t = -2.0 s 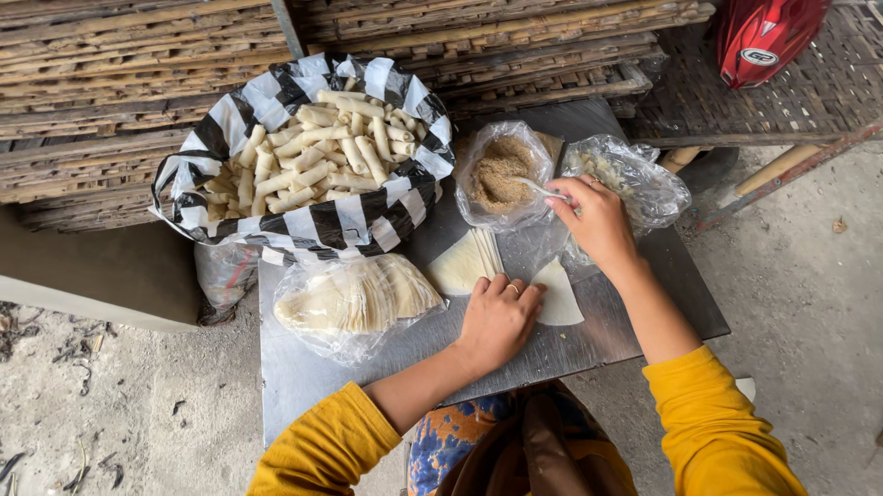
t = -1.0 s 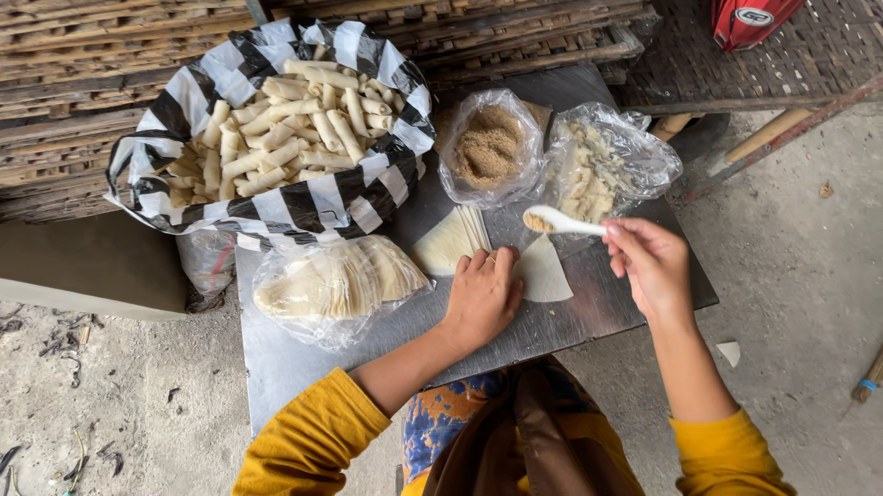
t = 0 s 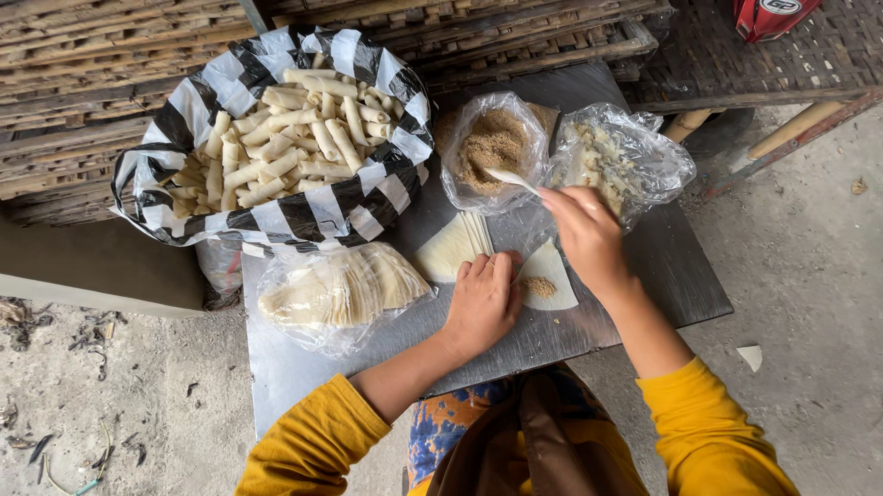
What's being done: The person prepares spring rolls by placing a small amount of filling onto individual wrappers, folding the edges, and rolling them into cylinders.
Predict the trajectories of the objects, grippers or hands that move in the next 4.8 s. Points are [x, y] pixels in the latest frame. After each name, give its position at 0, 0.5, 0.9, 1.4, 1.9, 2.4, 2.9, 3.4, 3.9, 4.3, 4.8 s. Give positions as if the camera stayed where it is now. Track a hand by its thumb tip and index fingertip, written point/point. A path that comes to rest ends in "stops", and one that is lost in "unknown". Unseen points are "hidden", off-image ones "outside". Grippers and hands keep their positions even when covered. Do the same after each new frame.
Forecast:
spring roll wrapper: [546, 278] [545, 273] [542, 274] [538, 270] [542, 275] [541, 279] [540, 283] [538, 280] [542, 257] [534, 266] [336, 89]
left hand: [515, 288]/[516, 262] [524, 304]/[529, 264] [517, 307]/[530, 284] [532, 290]/[527, 268] [527, 293]/[529, 279] [527, 290]/[521, 282] [524, 289]/[524, 279] [526, 270]/[519, 252] [471, 231]/[467, 221] [450, 247]/[432, 229] [441, 242]/[428, 228]
right hand: [547, 209]/[543, 187] [564, 292]/[580, 260] [559, 291]/[567, 258] [543, 284]/[542, 254] [554, 290]/[552, 277] [546, 289]/[559, 285] [546, 288]/[547, 283] [567, 311]/[543, 281] [566, 270]/[550, 243] [545, 282]/[545, 258] [409, 162]/[411, 135]

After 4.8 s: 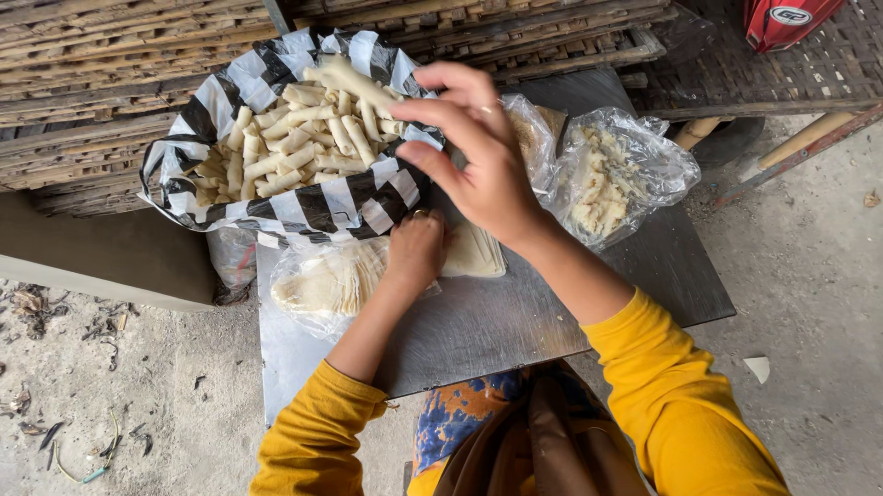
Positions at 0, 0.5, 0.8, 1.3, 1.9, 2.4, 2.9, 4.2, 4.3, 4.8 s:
spring roll wrapper: hidden [489, 223] [533, 219] [561, 259] stops
torn wrapper piece: hidden [484, 227] [486, 215] [502, 218] [538, 256] [593, 251] [569, 278] [577, 266] stops
small wrapper scrap: hidden hidden hidden hidden hidden [486, 230] [438, 222] stops
left hand: [451, 238]/[439, 224] [478, 214]/[469, 206] [466, 198]/[457, 195] [497, 220]/[481, 189] [532, 267]/[525, 231] [467, 221]/[475, 199] [562, 316]/[559, 281] [558, 289]/[537, 262] [550, 282]/[536, 258] [548, 277]/[531, 253]
right hand: [426, 150]/[429, 124] [500, 222]/[499, 189] [543, 216]/[544, 184] [570, 259]/[583, 233] [542, 263]/[554, 227] [585, 258]/[617, 231] [562, 288]/[568, 254] [576, 282]/[587, 241] stops

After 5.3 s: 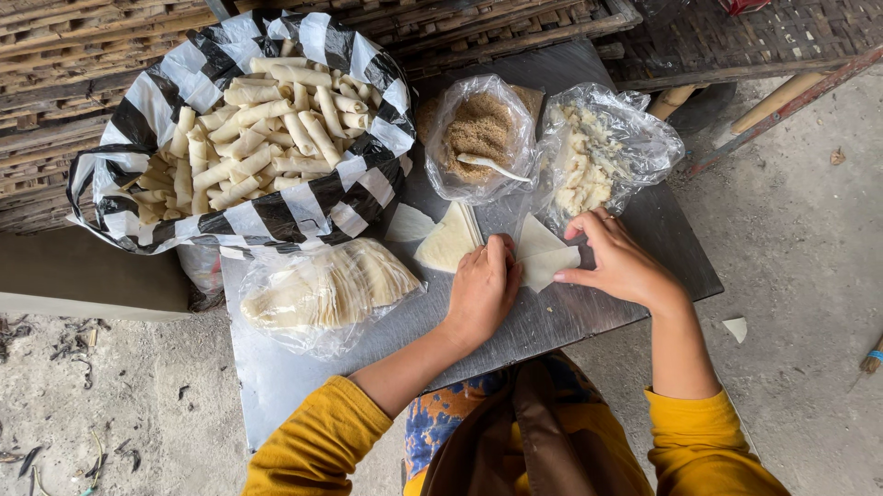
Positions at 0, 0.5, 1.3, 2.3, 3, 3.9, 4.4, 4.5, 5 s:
white plastic spoon: [491, 165] [491, 165] [491, 165] [491, 165] [491, 165] [490, 171] [527, 165] [542, 187] [569, 258]
right hand: [559, 279]/[572, 238] [594, 226]/[573, 197] [564, 243]/[535, 229] [567, 258]/[533, 237] [592, 263]/[540, 235] [520, 177]/[514, 166] [569, 173]/[562, 162] [589, 194]/[582, 181] [612, 264]/[608, 253]

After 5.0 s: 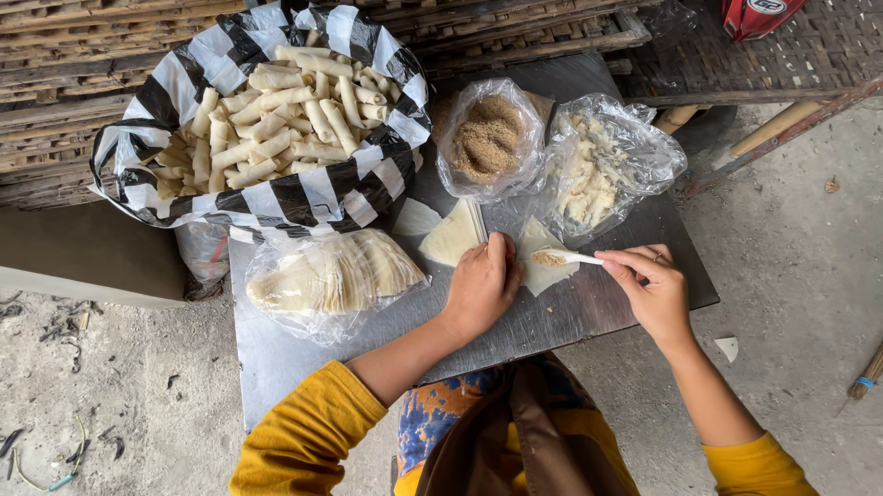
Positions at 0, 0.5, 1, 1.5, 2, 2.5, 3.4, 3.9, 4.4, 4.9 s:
white plastic spoon: [566, 256] [560, 256] [563, 260] [489, 160] stops
spring roll wrapper: [544, 254] [544, 254] [544, 254] [544, 254] [542, 254] [540, 252] [530, 246] [532, 248] [532, 243] [529, 242]
left hand: [517, 266]/[506, 252] [519, 265]/[508, 252] [521, 277]/[510, 256] [520, 277]/[514, 255] [532, 293]/[522, 260] [522, 294]/[527, 274] [515, 265]/[511, 248] [525, 275]/[518, 250] [521, 256]/[512, 252] [522, 262]/[517, 255]
right hand: [606, 265]/[603, 254] [608, 265]/[602, 252] [608, 270]/[603, 271] [524, 199]/[514, 165] [575, 262]/[583, 258] [558, 263]/[568, 250] [538, 260]/[547, 245] [539, 283]/[538, 254] [543, 254]/[546, 243] [543, 258]/[538, 248]

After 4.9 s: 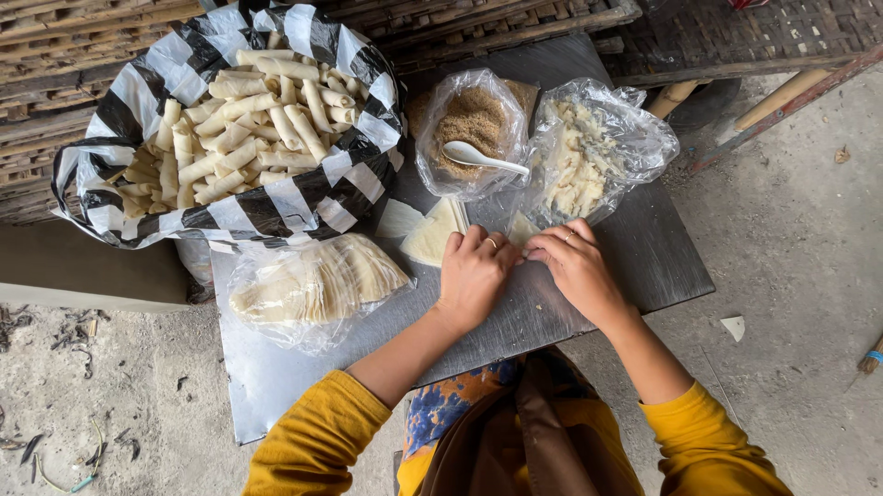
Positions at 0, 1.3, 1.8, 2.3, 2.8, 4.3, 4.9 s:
spring roll wrapper: [523, 240] [526, 266] [530, 252] [540, 247] [302, 63] stops
small wrapper scrap: [399, 219] [399, 219] [399, 219] [399, 219] [399, 219] [494, 246] [535, 300]
left hand: [516, 261]/[511, 253] [515, 261]/[508, 250] [481, 237]/[478, 224] [511, 267]/[503, 249] [542, 317]/[528, 302] [480, 255]/[480, 240] [525, 283]/[532, 276]
right hand: [538, 255]/[533, 245] [544, 273]/[527, 263] [565, 256]/[539, 225] [556, 260]/[560, 237] [403, 208]/[402, 192] [564, 316]/[555, 287] [546, 290]/[548, 280]

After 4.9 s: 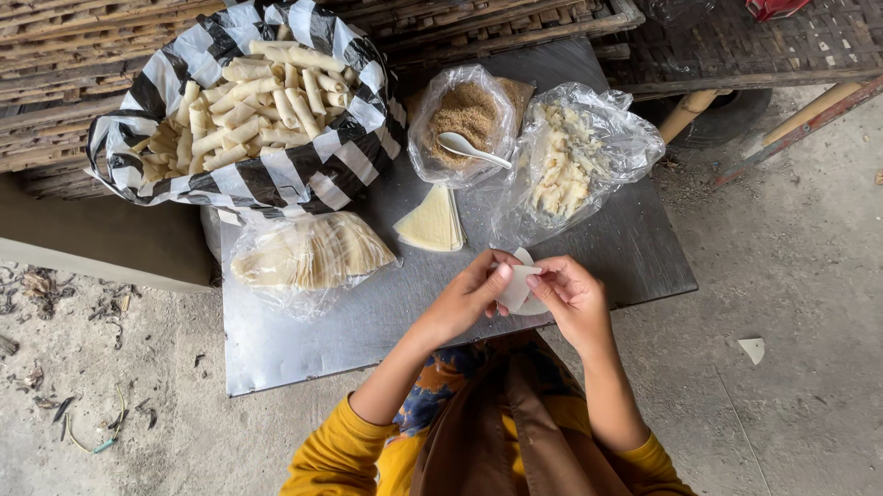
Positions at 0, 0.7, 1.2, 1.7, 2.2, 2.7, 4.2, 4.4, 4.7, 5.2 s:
left hand: [508, 269]/[517, 265] [486, 285]/[473, 283] [493, 293]/[477, 291] [499, 294]/[483, 278] [500, 293]/[487, 289] stops
right hand: [531, 280]/[534, 271] [527, 290]/[544, 261] [520, 295]/[541, 262] [525, 296]/[543, 266] [573, 233]/[562, 213] [561, 220]/[532, 200] [565, 265]/[528, 247] [566, 260]/[523, 247] [564, 270]/[517, 258] [569, 278]/[524, 261]

